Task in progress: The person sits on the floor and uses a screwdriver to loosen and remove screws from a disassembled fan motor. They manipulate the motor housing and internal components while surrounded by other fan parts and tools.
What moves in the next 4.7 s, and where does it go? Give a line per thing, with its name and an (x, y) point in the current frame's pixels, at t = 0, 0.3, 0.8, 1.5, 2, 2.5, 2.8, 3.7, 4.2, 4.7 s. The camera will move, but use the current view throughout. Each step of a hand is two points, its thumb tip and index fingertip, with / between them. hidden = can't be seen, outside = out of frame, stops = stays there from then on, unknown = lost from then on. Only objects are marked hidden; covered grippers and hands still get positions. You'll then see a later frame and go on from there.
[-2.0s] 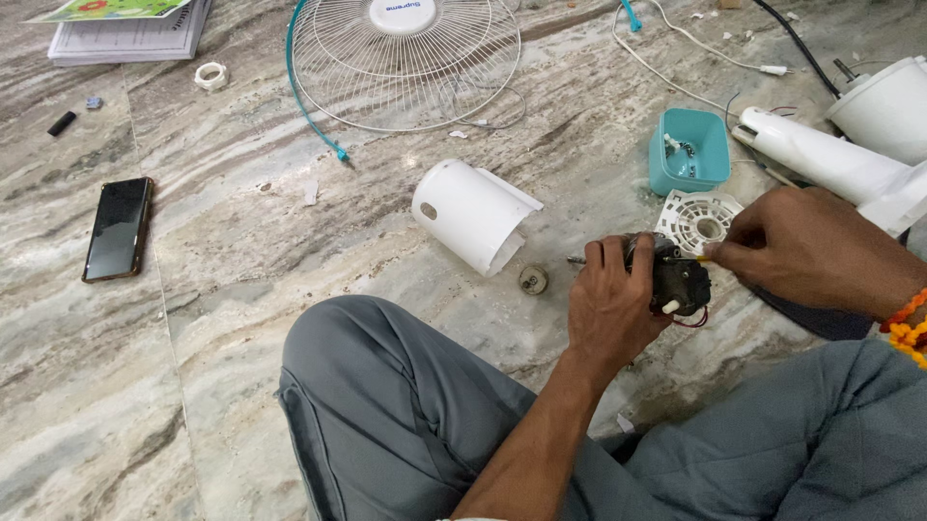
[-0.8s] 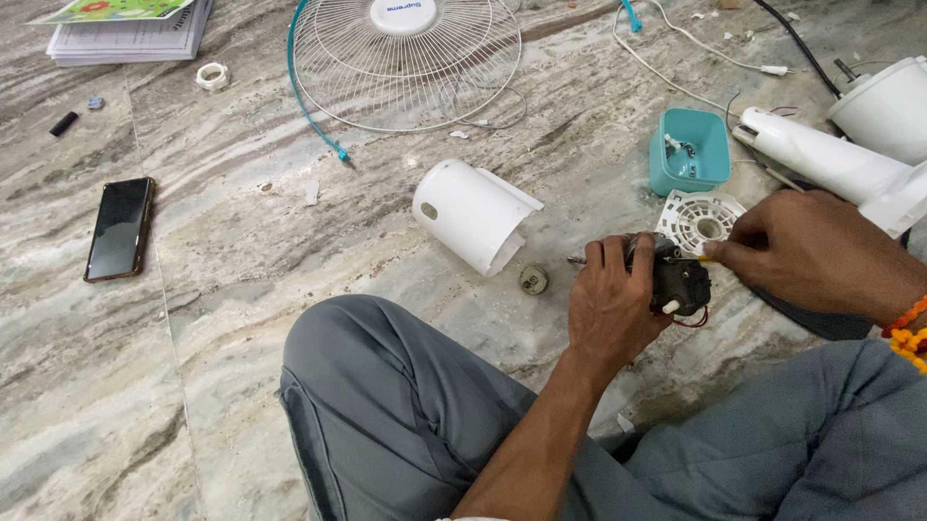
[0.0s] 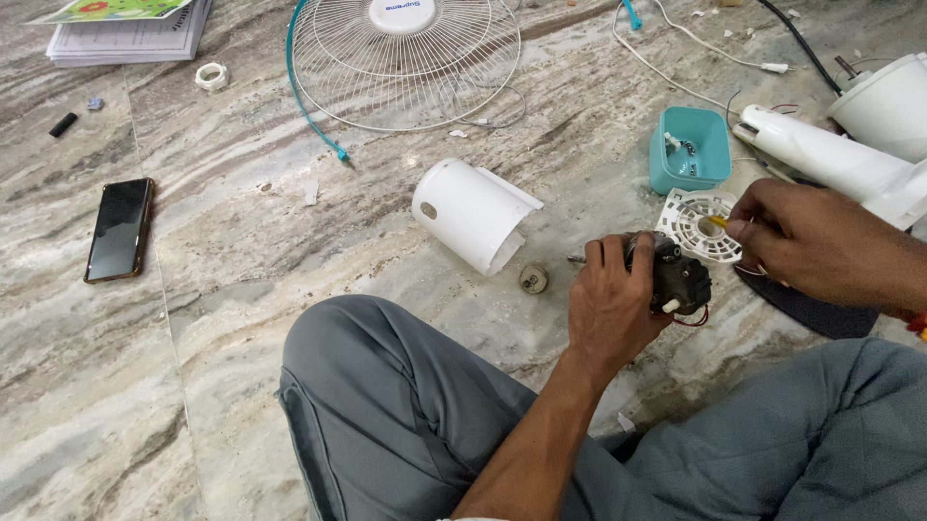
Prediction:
black and metal fan motor: (662, 274) (661, 273) (662, 274) (662, 272) (660, 272) (645, 253) (645, 252) (636, 251) (644, 253) (643, 253)
yellow-handled screwdriver: (718, 221) (700, 227) (673, 229) (669, 229) (733, 193) (714, 317) (666, 321) (652, 315) (660, 316) (682, 309)
left hand: (673, 313)/(646, 233) (669, 318)/(647, 236) (668, 319)/(646, 236) (668, 319)/(648, 234) (675, 315)/(646, 233) (666, 292)/(616, 218) (667, 288)/(615, 219) (652, 284)/(607, 214) (657, 288)/(616, 217) (663, 290)/(614, 219)
right hand: (727, 228)/(738, 234) (688, 256)/(710, 242) (669, 256)/(692, 248) (673, 256)/(693, 250) (722, 230)/(732, 235) (690, 329)/(687, 331) (658, 336)/(660, 334) (649, 329)/(653, 325) (656, 332)/(665, 325) (665, 323)/(678, 326)

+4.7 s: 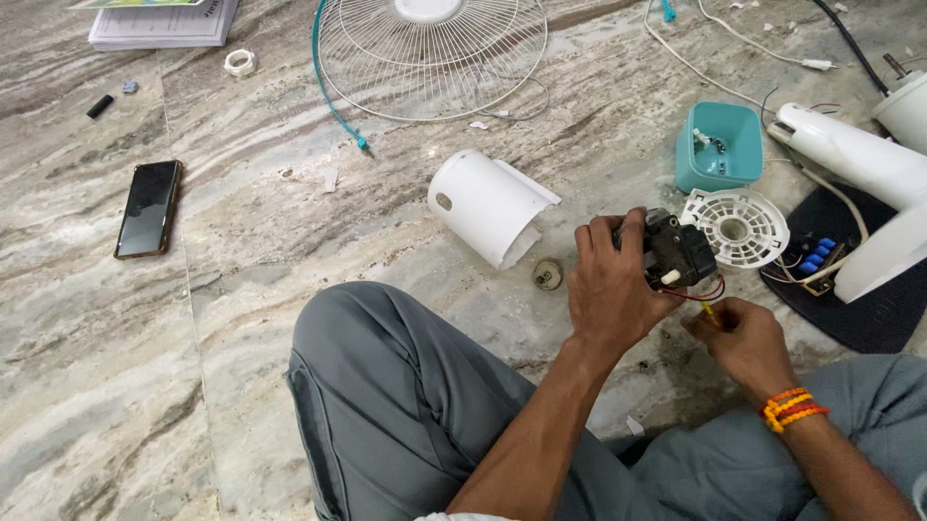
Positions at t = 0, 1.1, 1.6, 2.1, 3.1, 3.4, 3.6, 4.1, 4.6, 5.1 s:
black and metal fan motor: (668, 249) (663, 259) (665, 255) (662, 256) (604, 247) (613, 240) (639, 239) (627, 229) (611, 229) (579, 219)
yellow-handled screwdriver: (708, 310) (747, 267) (726, 255) (747, 274) (647, 314) (650, 304) (671, 303) (692, 286) (708, 249) (659, 275)
left hand: (687, 289)/(638, 213) (676, 306)/(647, 224) (677, 303)/(647, 221) (672, 298)/(642, 219) (653, 255)/(574, 253) (658, 263)/(585, 253) (665, 273)/(603, 223) (645, 281)/(588, 189) (658, 286)/(562, 189) (620, 244)/(559, 206)
right hand: (689, 323)/(703, 327) (699, 284)/(728, 263) (687, 272)/(718, 255) (711, 274)/(725, 263) (618, 321)/(660, 256) (620, 298)/(656, 242) (638, 297)/(683, 251) (657, 284)/(660, 242) (668, 237)/(664, 240) (624, 266)/(619, 273)

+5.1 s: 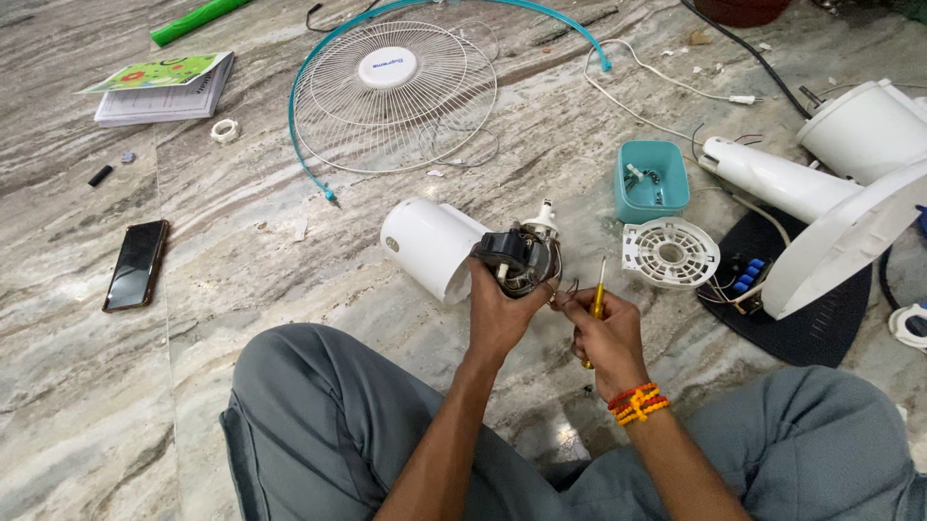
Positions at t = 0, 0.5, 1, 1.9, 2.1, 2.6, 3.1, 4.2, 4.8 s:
black and metal fan motor: (517, 259) (531, 256) (556, 270) (558, 268) (558, 268) (558, 271) (554, 273) (550, 266) (550, 267)
yellow-handled screwdriver: (597, 307) (640, 289) (626, 284) (609, 271) (604, 269) (594, 267) hidden hidden hidden
left hand: (554, 280)/(501, 248) (560, 279)/(505, 235) (573, 304)/(528, 232) (573, 307)/(528, 231) (573, 305)/(527, 230) (575, 308)/(532, 232) (575, 305)/(529, 233) (569, 297)/(529, 231) (569, 297)/(529, 232)
right hand: (564, 300)/(561, 307) (636, 300)/(634, 286) (637, 296)/(641, 291) (610, 274)/(629, 275) (601, 271)/(615, 265) (612, 259)/(639, 248) (595, 263)/(586, 250) (583, 237)/(591, 215) (565, 230)/(566, 201)

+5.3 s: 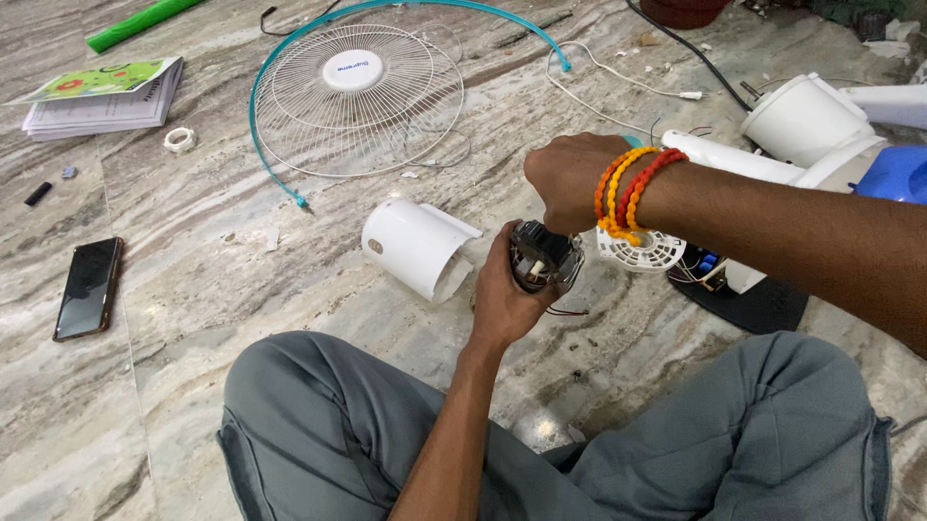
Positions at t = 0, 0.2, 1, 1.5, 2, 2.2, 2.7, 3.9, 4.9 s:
yellow-handled screwdriver: hidden hidden (571, 234) (573, 236) (572, 232) hidden hidden (579, 195) (595, 227)
right hand: (562, 219)/(562, 193) (568, 220)/(571, 204) (570, 218)/(581, 202) (568, 220)/(582, 207) (575, 219)/(583, 196) (571, 221)/(581, 196) (574, 220)/(580, 197) (582, 208)/(595, 209) (571, 258)/(577, 247)

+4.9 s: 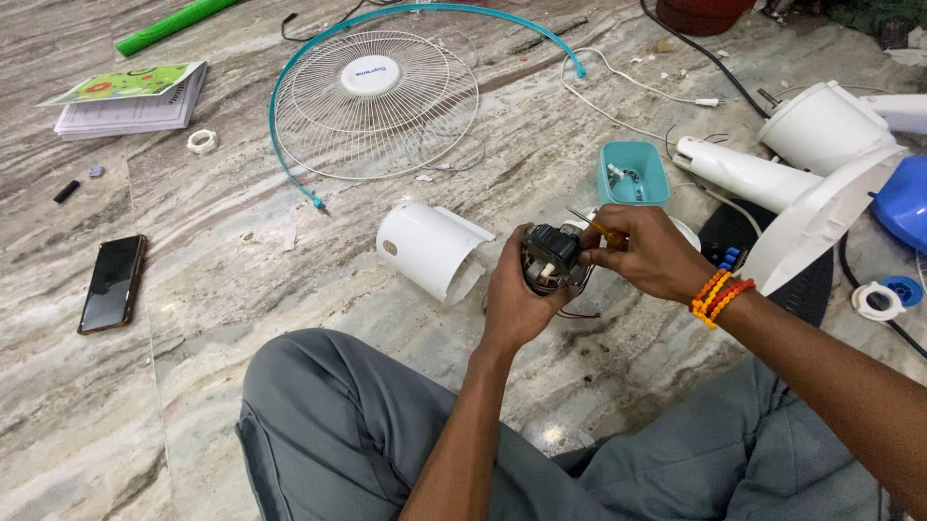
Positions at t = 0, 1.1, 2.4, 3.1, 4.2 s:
yellow-handled screwdriver: (605, 232) (629, 230) (598, 224) (582, 213) hidden
right hand: (581, 262)/(587, 251) (627, 242)/(635, 221) (594, 231)/(608, 217) (577, 230)/(610, 218) (589, 232)/(619, 221)

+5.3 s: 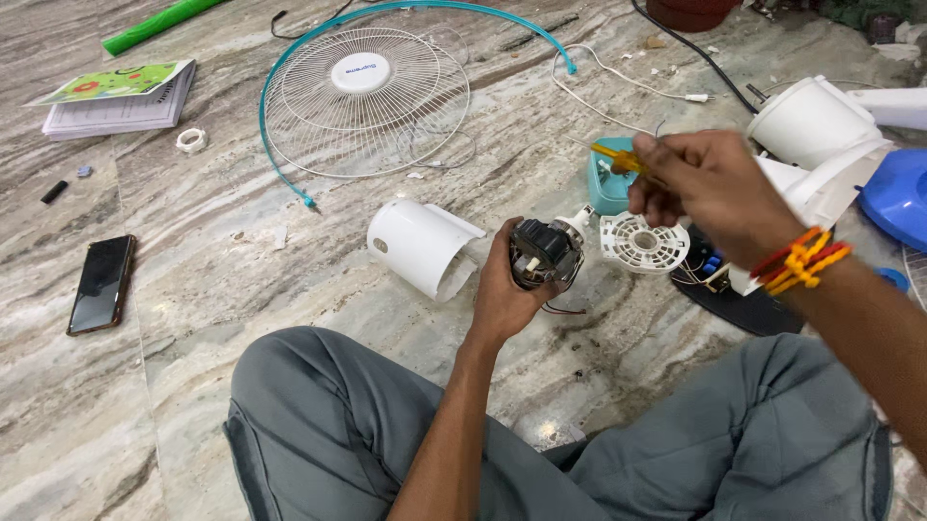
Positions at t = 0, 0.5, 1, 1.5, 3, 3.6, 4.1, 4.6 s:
yellow-handled screwdriver: (620, 159) (594, 234) (587, 222) (574, 250) (608, 312) (615, 307) (656, 247) (621, 226)
left hand: (567, 287)/(523, 218) (568, 288)/(523, 217) (567, 289)/(522, 218) (570, 287)/(523, 218) (559, 261)/(528, 222) (562, 261)/(529, 219) (566, 262)/(532, 219) (571, 267)/(534, 218)
right hand: (641, 145)/(628, 181) (572, 259)/(573, 242) (571, 252)/(571, 241) (575, 264)/(576, 246) (607, 337)/(611, 334) (614, 322)/(614, 330) (627, 258)/(641, 274) (581, 246)/(593, 238)

